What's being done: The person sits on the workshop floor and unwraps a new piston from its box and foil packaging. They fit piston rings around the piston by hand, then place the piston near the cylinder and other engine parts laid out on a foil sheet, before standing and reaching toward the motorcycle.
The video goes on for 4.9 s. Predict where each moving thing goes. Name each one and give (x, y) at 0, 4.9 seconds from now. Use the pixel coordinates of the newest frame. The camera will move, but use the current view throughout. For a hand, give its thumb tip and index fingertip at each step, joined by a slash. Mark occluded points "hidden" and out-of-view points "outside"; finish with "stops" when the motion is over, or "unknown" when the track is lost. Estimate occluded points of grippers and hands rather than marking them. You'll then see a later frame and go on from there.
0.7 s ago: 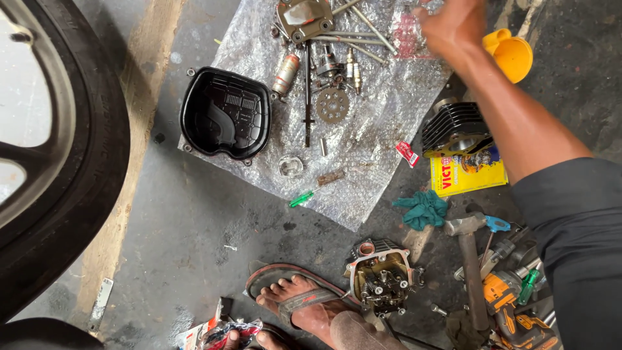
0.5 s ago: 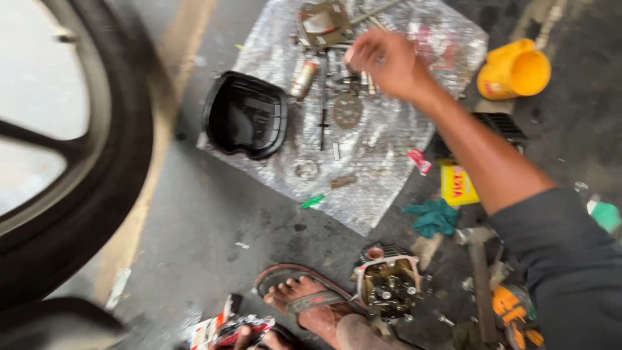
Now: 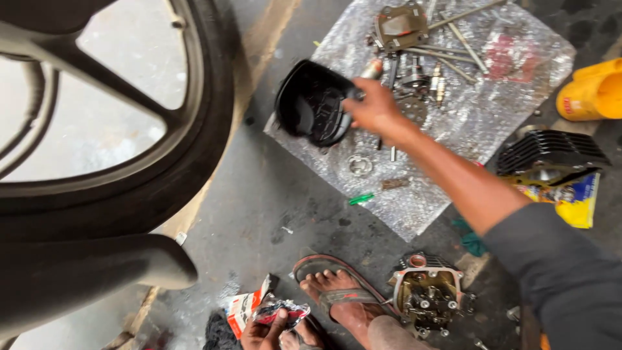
black engine valve cover: (315, 103) (328, 124)
left hand: (283, 313)/(276, 302) (283, 328)/(282, 318)
right hand: (344, 103)/(346, 88) (392, 32)/(424, 8)

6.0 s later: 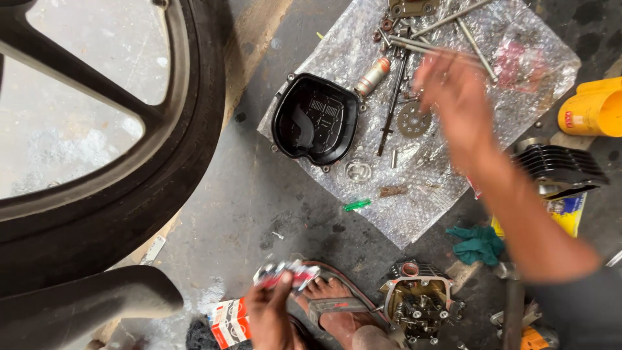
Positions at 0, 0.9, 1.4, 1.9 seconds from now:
red and silver foil packet: (287, 276) (422, 201) (431, 162) (431, 162)
left hand: (288, 278)/(286, 280) (381, 257)/(380, 250) (310, 272)/(312, 268) (292, 288)/(295, 281)
right hand: (414, 83)/(416, 75) (432, 204)/(429, 192) (544, 77)/(575, 57) unknown

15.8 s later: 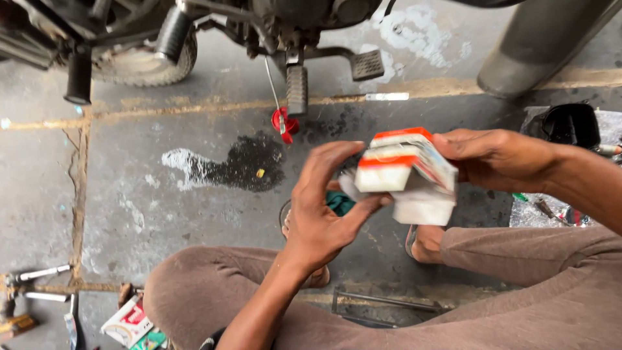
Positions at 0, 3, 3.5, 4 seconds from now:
orange and white cardboard box: (403, 165) outside outside hidden
teal cloth rag: (339, 202) hidden hidden (375, 228)

